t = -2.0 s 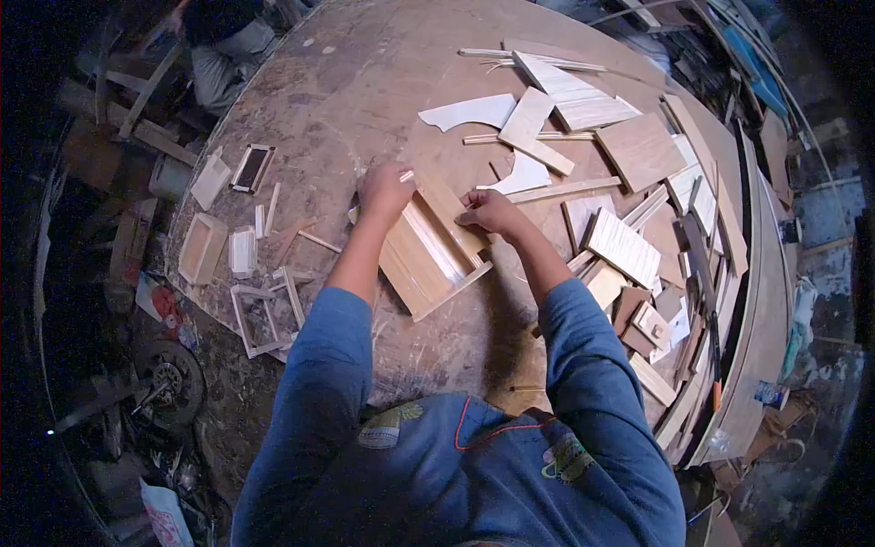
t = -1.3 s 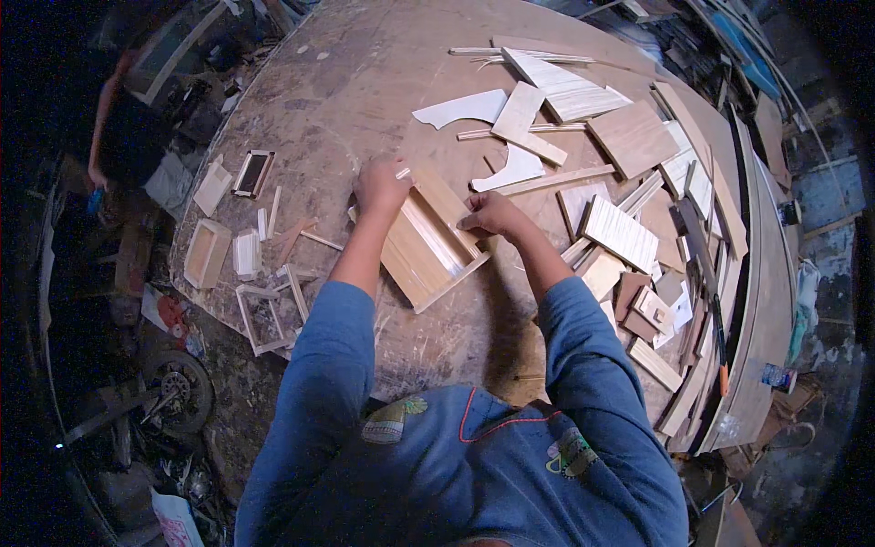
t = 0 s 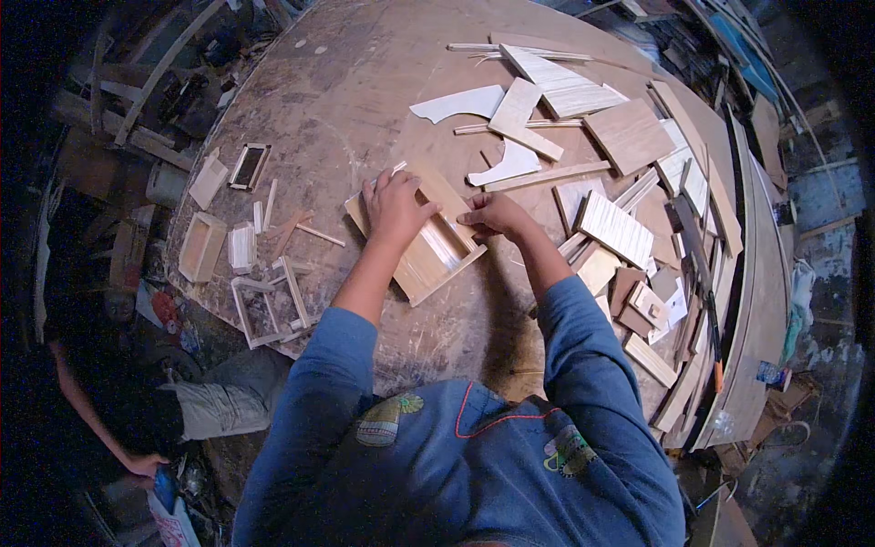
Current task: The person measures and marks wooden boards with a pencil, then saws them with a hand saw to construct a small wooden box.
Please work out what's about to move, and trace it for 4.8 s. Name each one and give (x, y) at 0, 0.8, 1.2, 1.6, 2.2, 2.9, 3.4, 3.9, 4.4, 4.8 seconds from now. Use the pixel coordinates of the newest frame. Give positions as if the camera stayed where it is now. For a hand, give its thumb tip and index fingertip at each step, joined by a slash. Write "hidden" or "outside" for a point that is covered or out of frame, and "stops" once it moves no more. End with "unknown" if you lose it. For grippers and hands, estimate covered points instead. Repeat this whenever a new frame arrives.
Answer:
left hand: (435, 208)/(417, 183) (436, 207)/(418, 181) (431, 199)/(416, 171) (441, 211)/(435, 191) (439, 212)/(435, 195) (428, 210)/(424, 188) (424, 210)/(416, 188) (440, 215)/(422, 181) stops
right hand: (457, 221)/(463, 218) (499, 204)/(501, 215) (541, 293)/(538, 291) (548, 352)/(550, 342) (554, 374)/(555, 365) (674, 340)/(676, 341) (644, 275)/(647, 275) (638, 283)/(643, 276) (652, 290)/(655, 285) (629, 311)/(643, 306)

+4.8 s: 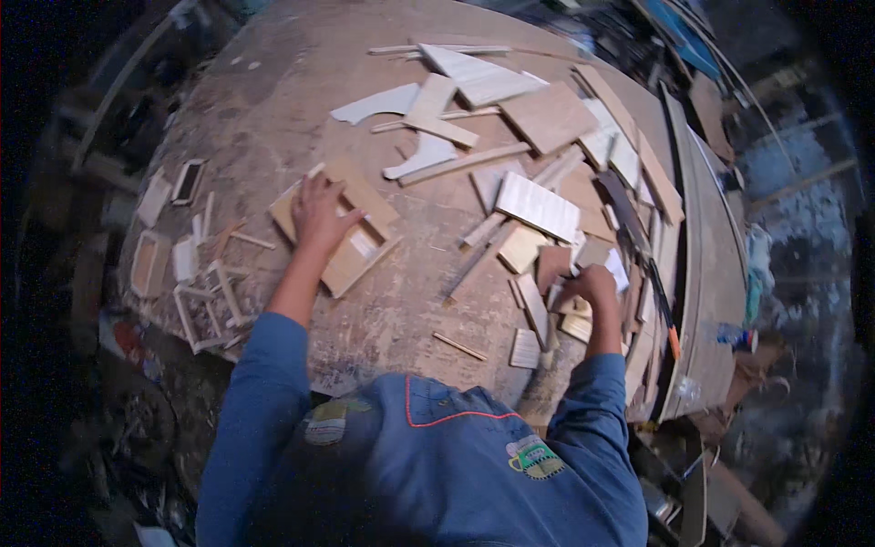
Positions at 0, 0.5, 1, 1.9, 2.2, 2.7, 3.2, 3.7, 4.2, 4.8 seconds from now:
black pencil with blue end: hidden hidden (356, 155) (364, 156) (361, 156) (362, 156) (364, 157) (423, 202) (418, 214) (415, 215)
left hand: (361, 215)/(342, 185) (365, 214)/(345, 184) (370, 218)/(336, 180) (371, 217)/(335, 182) (370, 218)/(335, 183) (370, 218)/(337, 182) (371, 220)/(336, 182) (374, 226)/(331, 176) (376, 235)/(328, 177) (376, 233)/(329, 177)
right hand: (566, 289)/(581, 282) (517, 209)/(507, 192) (351, 162)/(344, 157) (351, 164)/(352, 167) (351, 165)/(350, 168) (350, 165)/(351, 167) (352, 164)/(352, 169) (412, 209)/(410, 215) (402, 222)/(403, 224) (400, 221)/(405, 226)

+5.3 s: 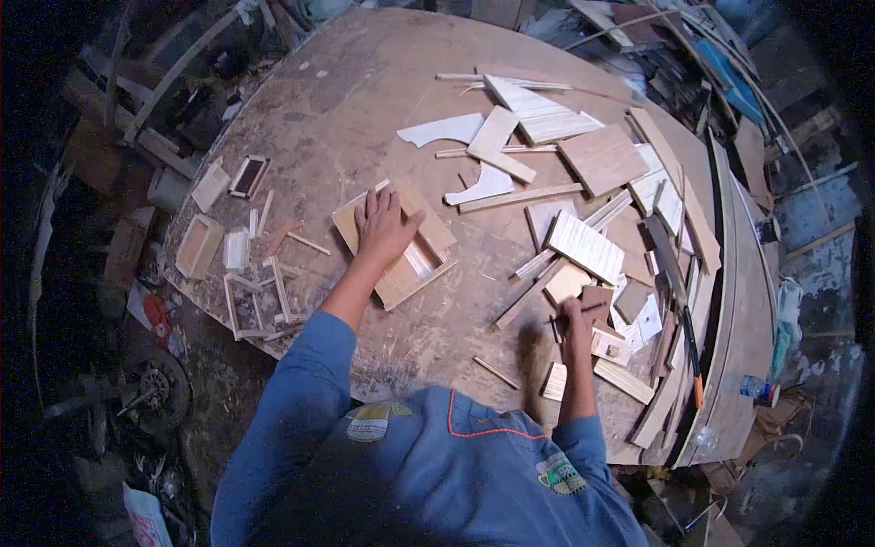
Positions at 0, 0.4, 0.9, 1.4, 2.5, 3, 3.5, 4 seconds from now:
thin tan plywood board: (427, 215) (427, 215) (427, 215) (427, 215) (427, 215) (423, 217) (460, 219) (477, 438)
black pencil with blue end: (582, 310) (557, 337) (589, 357) (597, 384) stops
left hand: (422, 221)/(392, 191) (467, 256)/(459, 222) (524, 384)/(526, 379) (479, 390)/(471, 386) (427, 376)/(431, 376) (406, 381)/(412, 377) (418, 382)/(417, 376) (472, 367)/(480, 365)
right hand: (570, 298)/(561, 313) (556, 357)/(559, 352) (588, 362)/(590, 352) (557, 355)/(562, 338) (501, 241)/(498, 234) (449, 213)/(458, 205) (480, 230)/(490, 220) (514, 356)/(516, 357)

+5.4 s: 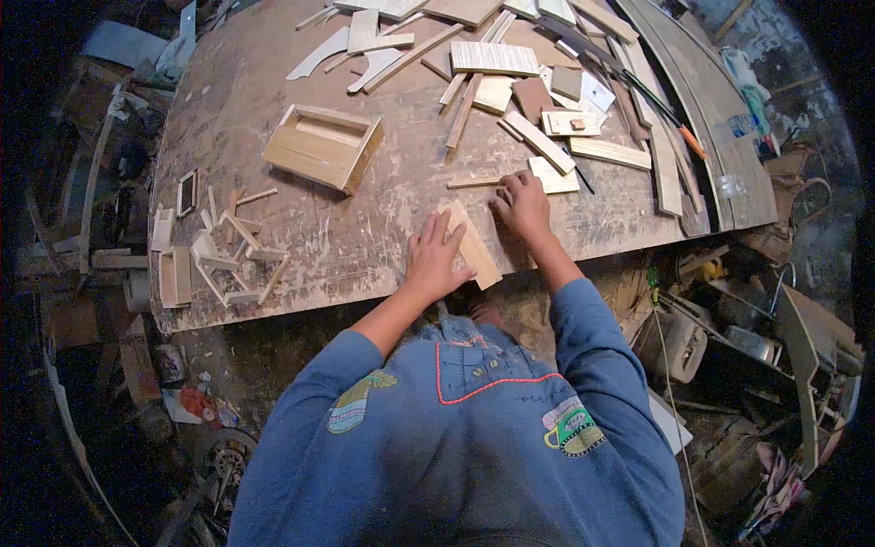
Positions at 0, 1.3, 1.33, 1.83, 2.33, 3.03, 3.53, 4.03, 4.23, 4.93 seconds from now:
thin tan plywood board: (473, 246) (474, 228) (475, 226) (477, 222) (462, 229) (486, 227) (485, 225) stops
pale wood-grain plank: (611, 153) (599, 147) (598, 148) (612, 166) (493, 206) (485, 222) (492, 216) (494, 214) stops
short thin wooden stick: (476, 182) (496, 131) stops
left hand: (471, 273)/(462, 226) (476, 257)/(452, 197) (476, 257)/(452, 197) (484, 255)/(454, 195) (470, 231)/(439, 186) (470, 264)/(454, 190) (475, 266)/(447, 189) unknown
right hand: (493, 204)/(500, 191) (615, 166)/(618, 150) (613, 166)/(615, 148) (630, 196)/(637, 181) (491, 248)/(512, 231) (511, 248)/(503, 224) (508, 254)/(498, 228) (507, 253)/(496, 229) (506, 254)/(495, 229) (529, 231)/(521, 220)

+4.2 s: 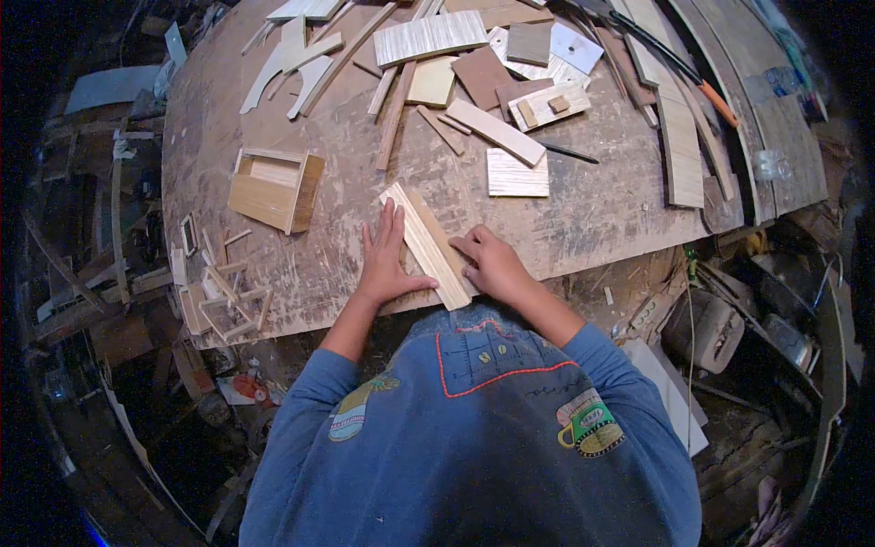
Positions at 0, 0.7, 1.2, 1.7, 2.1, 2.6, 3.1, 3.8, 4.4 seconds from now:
right hand: (470, 269)/(456, 242) (494, 242)/(486, 229) (479, 273)/(464, 254) stops

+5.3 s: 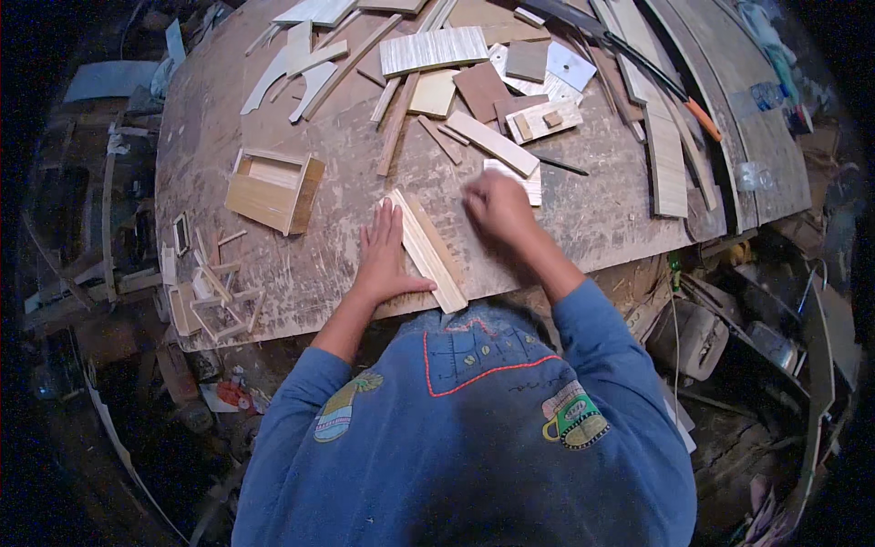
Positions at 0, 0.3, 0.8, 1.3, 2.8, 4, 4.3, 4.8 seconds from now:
black pencil with blue end: (562, 165) (562, 165) (582, 198) (426, 202) (428, 229) (433, 215) (483, 282) (469, 125)
right hand: (470, 202)/(466, 195) (526, 146)/(524, 144) (590, 202)/(599, 202) (428, 201)/(431, 194) (432, 230)/(429, 218) (428, 218)/(432, 211) (483, 273)/(490, 270) (472, 226)/(474, 215)

